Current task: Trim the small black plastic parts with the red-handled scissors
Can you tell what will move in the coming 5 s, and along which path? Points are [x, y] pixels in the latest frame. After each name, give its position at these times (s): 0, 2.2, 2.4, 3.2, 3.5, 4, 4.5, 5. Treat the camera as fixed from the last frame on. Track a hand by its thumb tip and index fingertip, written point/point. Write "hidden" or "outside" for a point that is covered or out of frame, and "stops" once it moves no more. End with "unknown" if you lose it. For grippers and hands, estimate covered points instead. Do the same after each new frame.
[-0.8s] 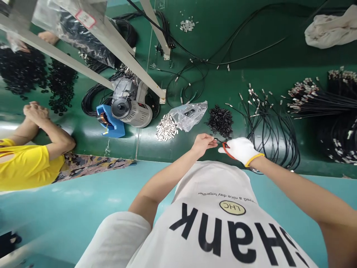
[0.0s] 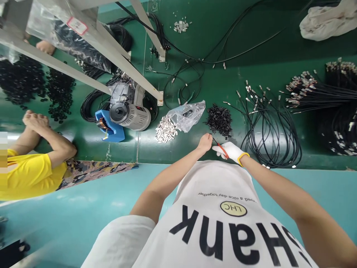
red-handled scissors: [221, 148] [225, 143] [224, 145] [226, 146] [226, 146] [226, 146] [223, 145] [224, 142]
right hand: [213, 147]/[219, 157] [225, 146]/[233, 143] [223, 148]/[232, 146] [226, 151]/[234, 144] [225, 153]/[235, 146] [224, 151]/[234, 146] [219, 148]/[228, 148] [223, 145]/[231, 144]

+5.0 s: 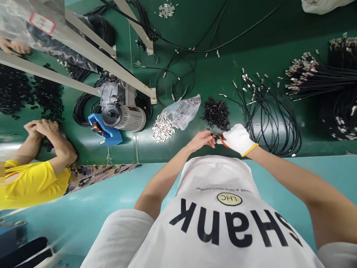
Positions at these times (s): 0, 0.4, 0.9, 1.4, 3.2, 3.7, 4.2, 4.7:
small black plastic part: [214, 134] [213, 136] [212, 132] [216, 137] [216, 143] [209, 141] [212, 141] [212, 141]
left hand: [214, 138]/[215, 138] [215, 137]/[214, 138] [214, 135]/[211, 136] [215, 141]/[216, 142] [215, 148]/[213, 152] [210, 146]/[210, 147] [212, 141]/[212, 143] [213, 145]/[213, 147]
right hand: [220, 142]/[228, 139] [215, 145]/[224, 146] [222, 126]/[218, 141] [217, 137]/[217, 135] [213, 146]/[213, 145] [210, 143]/[209, 137] [212, 139]/[212, 137] [213, 142]/[214, 139]

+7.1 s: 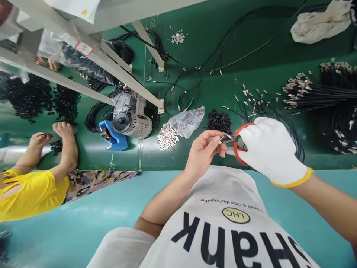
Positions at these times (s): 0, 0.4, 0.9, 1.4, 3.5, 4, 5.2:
red-handled scissors: [236, 140] [242, 141] [242, 144] [241, 145] hidden [240, 145] [239, 146]
small black plastic part: [223, 139] [227, 142] [227, 146] [227, 147] [228, 149] stops
left hand: [220, 137]/[223, 137] [226, 143]/[226, 141] [226, 146]/[220, 151] stops
right hand: [243, 143]/[250, 147] [250, 144]/[257, 148] [251, 143]/[262, 150] [249, 146]/[260, 151] unknown

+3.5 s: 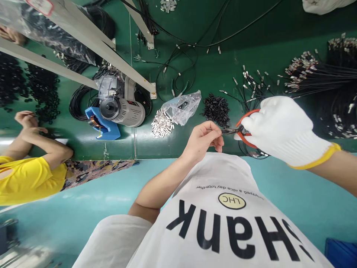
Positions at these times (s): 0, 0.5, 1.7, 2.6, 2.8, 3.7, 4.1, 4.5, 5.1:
red-handled scissors: hidden [238, 128] [237, 129] [238, 128] [238, 129] [237, 133] [234, 132] [223, 122] [228, 110]
small black plastic part: [225, 132] [224, 134] [223, 133] [222, 131] [223, 132] [224, 136] [222, 135] [216, 121] [218, 111]
left hand: [224, 131]/[218, 135] [223, 131]/[217, 135] [222, 130]/[217, 135] [222, 131]/[217, 135] [222, 131]/[217, 135] [223, 134]/[217, 137] [221, 132]/[216, 135] [216, 119]/[212, 119] [218, 113]/[219, 114]

